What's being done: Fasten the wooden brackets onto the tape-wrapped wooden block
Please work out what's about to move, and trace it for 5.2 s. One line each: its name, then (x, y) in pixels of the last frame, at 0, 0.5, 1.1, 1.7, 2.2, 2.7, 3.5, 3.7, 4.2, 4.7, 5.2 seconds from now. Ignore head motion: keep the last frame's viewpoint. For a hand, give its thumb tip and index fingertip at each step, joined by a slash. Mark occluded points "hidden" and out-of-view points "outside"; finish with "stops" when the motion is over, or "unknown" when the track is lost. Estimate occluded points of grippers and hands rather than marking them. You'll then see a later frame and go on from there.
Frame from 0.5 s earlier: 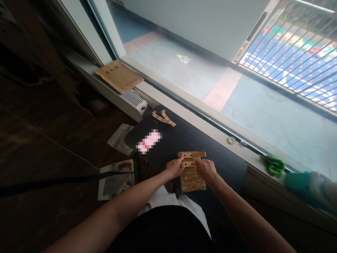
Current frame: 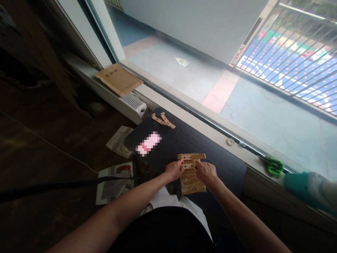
black-handled screwdriver: (196, 164) (198, 166) hidden hidden (198, 166) (198, 166) (197, 165) (197, 165) (197, 164) (199, 164) (213, 161)
right hand: (195, 169)/(197, 168) (199, 167)/(199, 170) (193, 166)/(196, 167) (198, 167)/(196, 167) (199, 167)/(199, 169) (197, 169)/(196, 172) (197, 167)/(196, 165) (192, 171)/(194, 166) (196, 165)/(199, 167) (196, 166)/(200, 167) (208, 165)/(208, 164)

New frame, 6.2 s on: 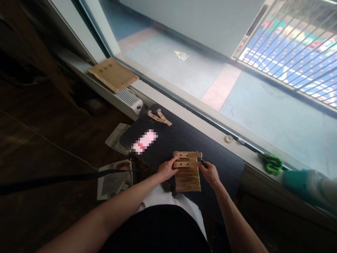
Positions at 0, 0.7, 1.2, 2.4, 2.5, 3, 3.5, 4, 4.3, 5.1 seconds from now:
tape-wrapped wooden block with two wooden brackets: (187, 173) (187, 173) (187, 174) (186, 173) (186, 171) (187, 174) (187, 183) (187, 189) stops
black-handled screwdriver: (203, 161) (196, 166) hidden hidden (191, 164) (203, 173) (208, 191) (204, 196) (203, 206) (192, 205)
left hand: (177, 170)/(179, 160) (177, 170)/(180, 159) (178, 169)/(180, 160) (179, 167)/(180, 161) (179, 167)/(180, 161) (177, 166)/(175, 155) (170, 164)/(175, 160) (177, 189)/(181, 169) (174, 188)/(176, 168) unknown
right hand: (200, 164)/(200, 170) (199, 169)/(195, 168) (188, 172)/(191, 167) (197, 168)/(194, 171) (196, 172)/(194, 173) (201, 178)/(202, 171) (205, 194)/(207, 186) (202, 202)/(206, 191) (200, 212)/(204, 199) (190, 210)/(192, 200)

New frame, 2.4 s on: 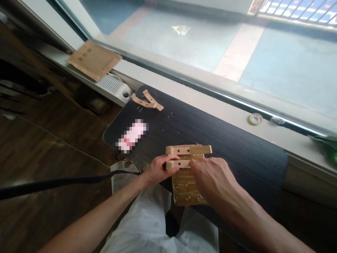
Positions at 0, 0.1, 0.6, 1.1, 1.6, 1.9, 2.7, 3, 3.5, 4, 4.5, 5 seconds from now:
tape-wrapped wooden block with two wooden brackets: (188, 175) (188, 173) (189, 176) (192, 189) (190, 201) (188, 196) (190, 199) (190, 201) (202, 162) (206, 157) stops
black-handled screwdriver: hidden (193, 163) (215, 177) (225, 205) (218, 216) (217, 231) (200, 224) (201, 211) (221, 171) (237, 167) (234, 166) (234, 167)
left hand: (177, 166)/(179, 157) (177, 167)/(178, 158) (174, 165)/(171, 150) (162, 165)/(172, 157) (173, 203)/(180, 170) (169, 200)/(173, 169) unknown
right hand: (202, 171)/(198, 175) (202, 176)/(198, 178) (211, 185)/(213, 172) (220, 211)/(223, 194) (214, 229)/(221, 205) (212, 244)/(219, 217) (197, 231)/(201, 214) (199, 219)/(202, 203) (218, 179)/(220, 168) (238, 167)/(232, 165) (234, 167)/(232, 166) (234, 168)/(233, 168)

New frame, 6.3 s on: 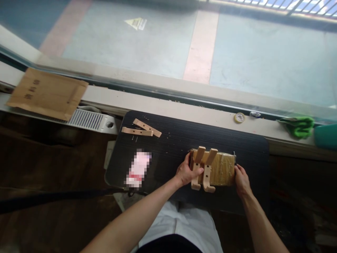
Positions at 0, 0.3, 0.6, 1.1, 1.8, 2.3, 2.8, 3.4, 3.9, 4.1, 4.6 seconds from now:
tape-wrapped wooden block with two wooden brackets: (213, 167) (213, 167) (213, 165) (213, 164) (213, 163) (214, 164) (215, 164) (213, 164) (214, 169) (213, 173) (209, 187)
black-handled screwdriver: (235, 162) (234, 162) (234, 164) (235, 163) (236, 163) (236, 163) (238, 165) (239, 166) (239, 176) (239, 180) (221, 213)
left hand: (201, 170)/(191, 152) (201, 169)/(191, 151) (201, 167)/(191, 152) (200, 166)/(192, 153) (200, 166)/(192, 154) (199, 166)/(191, 154) (200, 167)/(191, 154) (199, 167)/(191, 155) (201, 172)/(195, 159) (201, 179)/(195, 165) (198, 195)/(192, 175)
right hand: (234, 165)/(233, 163) (234, 165)/(232, 163) (235, 166)/(231, 163) (236, 165)/(232, 164) (238, 165)/(234, 165) (237, 166)/(233, 165) (239, 167)/(235, 166) (240, 170)/(237, 167) unknown

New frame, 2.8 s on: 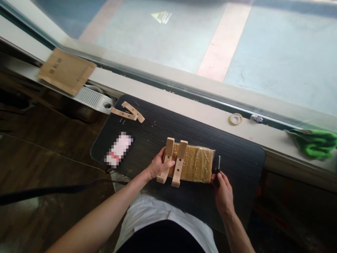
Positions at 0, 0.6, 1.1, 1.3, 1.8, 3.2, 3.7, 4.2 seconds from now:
tape-wrapped wooden block with two wooden brackets: (192, 163) (190, 164) (188, 168) (184, 171) (176, 185) (162, 218) (160, 223) (160, 224)
black-handled screwdriver: (219, 171) (220, 173) (215, 183) (213, 187) (177, 215) (160, 239) hidden hidden
left hand: (173, 162)/(171, 148) (173, 162)/(170, 149) (172, 167)/(172, 153) (169, 174)/(169, 158) (162, 190)/(162, 168) (153, 222)/(157, 204) (152, 227)/(156, 209) (151, 224)/(152, 210)

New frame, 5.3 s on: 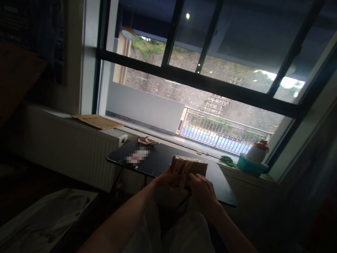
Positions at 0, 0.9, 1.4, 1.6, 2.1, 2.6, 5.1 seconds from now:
black-handled screwdriver: hidden (191, 177) (191, 177) (191, 177) (191, 180) (191, 182) (195, 183)
left hand: (183, 177)/(182, 174) (183, 176)/(183, 171) (183, 175)/(183, 169) (183, 177)/(183, 171) (183, 179)/(182, 176) (183, 180)/(183, 174) (182, 181)/(177, 169)
right hand: (192, 180)/(189, 179) (193, 178)/(191, 176) (191, 177)/(188, 178) (192, 179)/(190, 178) (188, 185)/(185, 183) (193, 181)/(192, 180) (195, 184)/(193, 186)

